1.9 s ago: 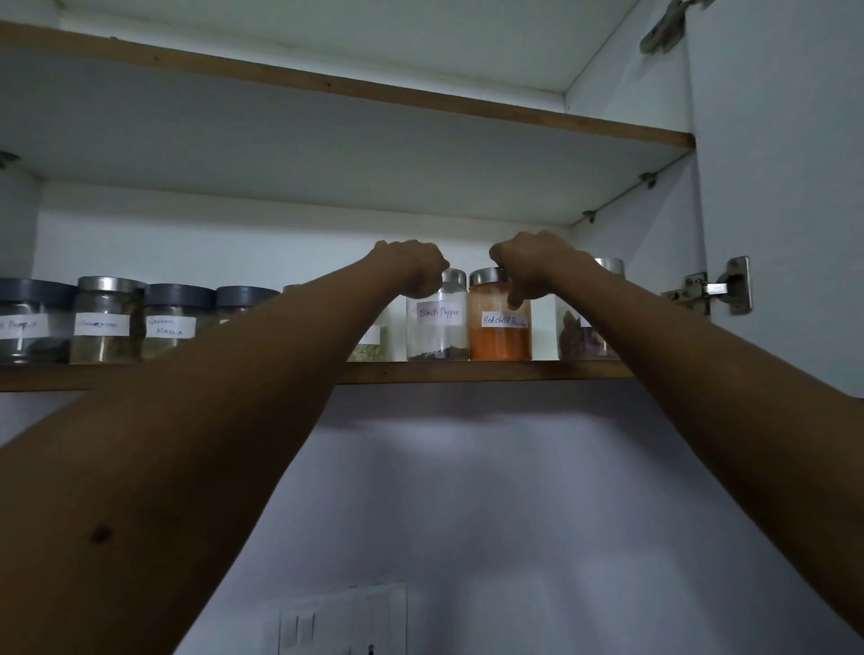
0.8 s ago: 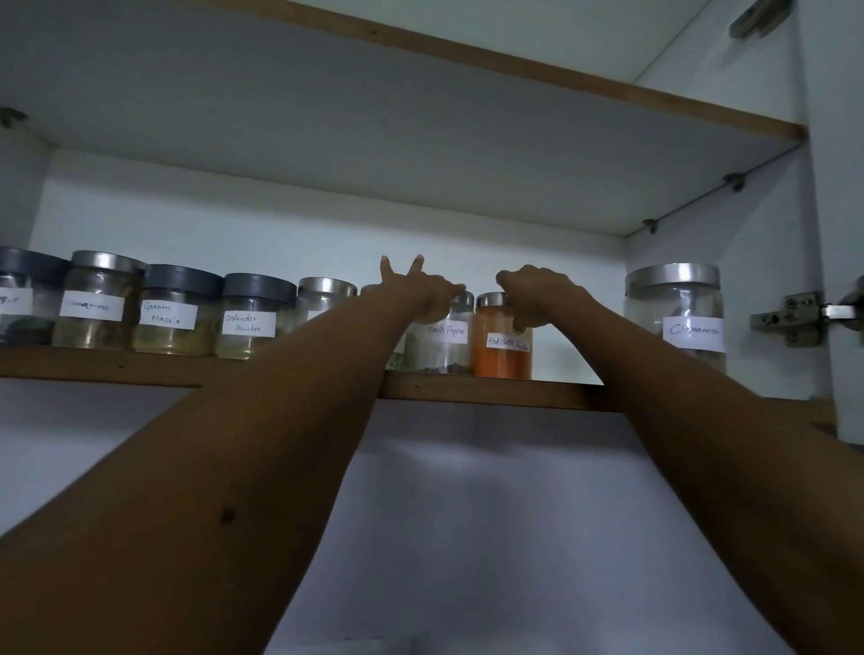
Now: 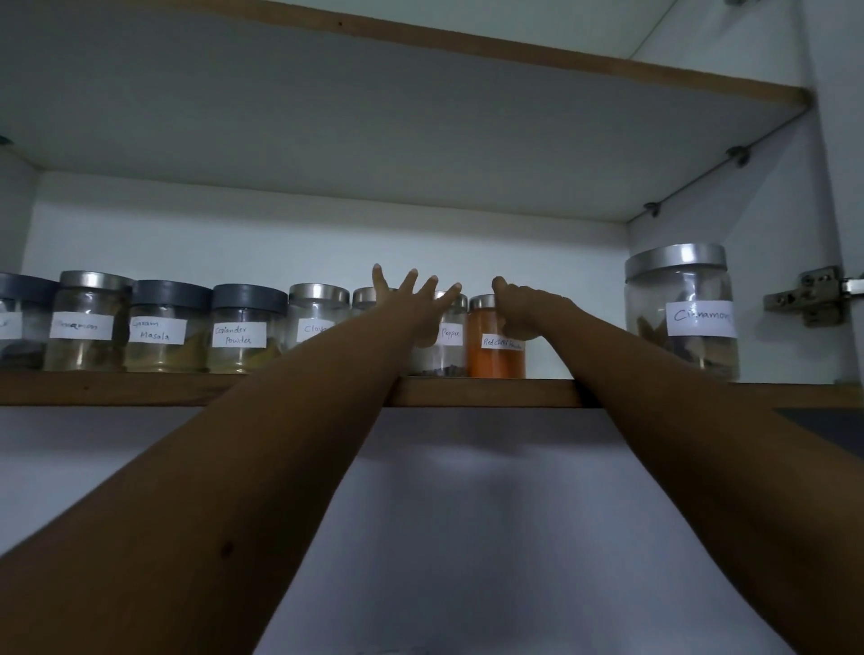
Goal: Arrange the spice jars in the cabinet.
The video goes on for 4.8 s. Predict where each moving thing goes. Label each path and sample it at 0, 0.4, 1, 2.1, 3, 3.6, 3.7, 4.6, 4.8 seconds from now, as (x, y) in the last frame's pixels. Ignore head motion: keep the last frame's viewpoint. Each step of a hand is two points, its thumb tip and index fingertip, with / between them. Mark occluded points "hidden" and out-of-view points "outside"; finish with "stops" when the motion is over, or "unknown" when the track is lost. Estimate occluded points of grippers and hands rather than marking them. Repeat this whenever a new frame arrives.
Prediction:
red chilli powder jar: (495, 338) (512, 367) (502, 333) stops
cinnamon jar with silver lid: (680, 313) (680, 313) (680, 313) (690, 314) (559, 339) stops
left hand: (426, 321)/(454, 275) (514, 315)/(497, 309) (585, 347)/(519, 361) (595, 383)/(520, 369) (601, 378)/(534, 366) (596, 379)/(524, 368) (596, 379)/(523, 368) (591, 377)/(509, 375) (582, 384)/(514, 378)
right hand: (501, 329)/(497, 293) (506, 298)/(508, 279) (509, 275)/(505, 284) (694, 312)/(667, 244) (576, 333)/(555, 288) (569, 340)/(552, 293) (569, 339)/(553, 296) (615, 326)/(614, 332) (706, 319)/(696, 326)

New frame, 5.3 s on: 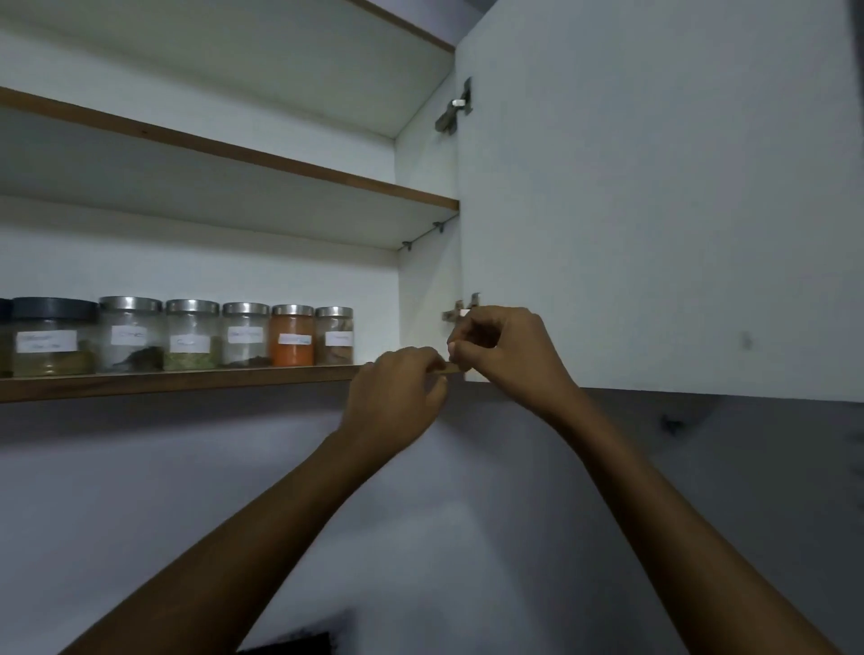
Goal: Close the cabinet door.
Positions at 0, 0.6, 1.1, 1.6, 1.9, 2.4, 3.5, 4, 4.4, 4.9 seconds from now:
wooden cabinet door with white scuff: (661, 203) (693, 160) (702, 159) (685, 154) (629, 140) (491, 128) (329, 196) (364, 231) (345, 241) (343, 233)
left hand: (445, 369)/(446, 355) outside/(847, 245) outside/(856, 260) outside/(813, 254) (792, 371)/(700, 272) (562, 361)/(480, 258) (202, 383)/(187, 328) (157, 402)/(166, 418) (156, 399)/(175, 417) (159, 395)/(178, 412)
right hand: (458, 346)/(451, 350) outside outside (841, 255)/(853, 190) (757, 255)/(769, 173) (497, 280)/(508, 197) (183, 331)/(187, 276) (151, 343)/(171, 286) (154, 349)/(177, 302) (155, 350)/(181, 304)

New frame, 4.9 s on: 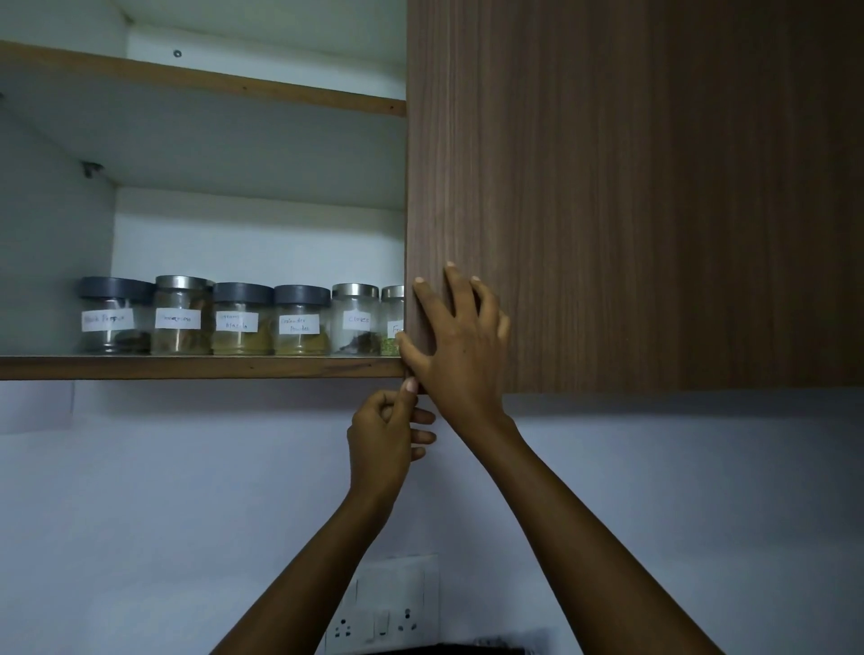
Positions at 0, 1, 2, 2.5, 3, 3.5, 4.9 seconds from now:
wooden cabinet door with white scuff: (587, 196) (591, 132) stops
left hand: (407, 380)/(420, 400) (392, 415)/(402, 407) unknown
right hand: (403, 333)/(425, 285) (401, 445)/(412, 385) outside unknown

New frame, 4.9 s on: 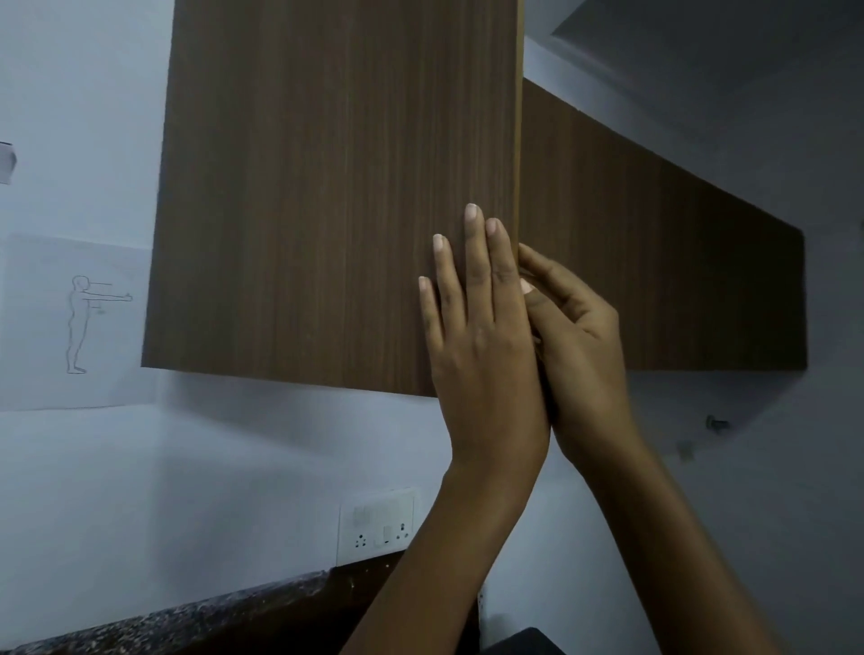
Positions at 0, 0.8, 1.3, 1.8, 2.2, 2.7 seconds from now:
plain wooden cabinet door: (337, 189) (332, 222) (331, 226) (323, 234) (324, 239) (337, 255)
left hand: (512, 299)/(482, 228) (528, 326)/(500, 287) (503, 348)/(488, 303) (478, 342)/(471, 308) (464, 351)/(454, 322) (463, 367)/(446, 330)
right hand: (518, 281)/(505, 237) (526, 321)/(518, 289) (502, 334)/(507, 302) (481, 338)/(489, 309) (463, 348)/(468, 320) (452, 354)/(460, 326)

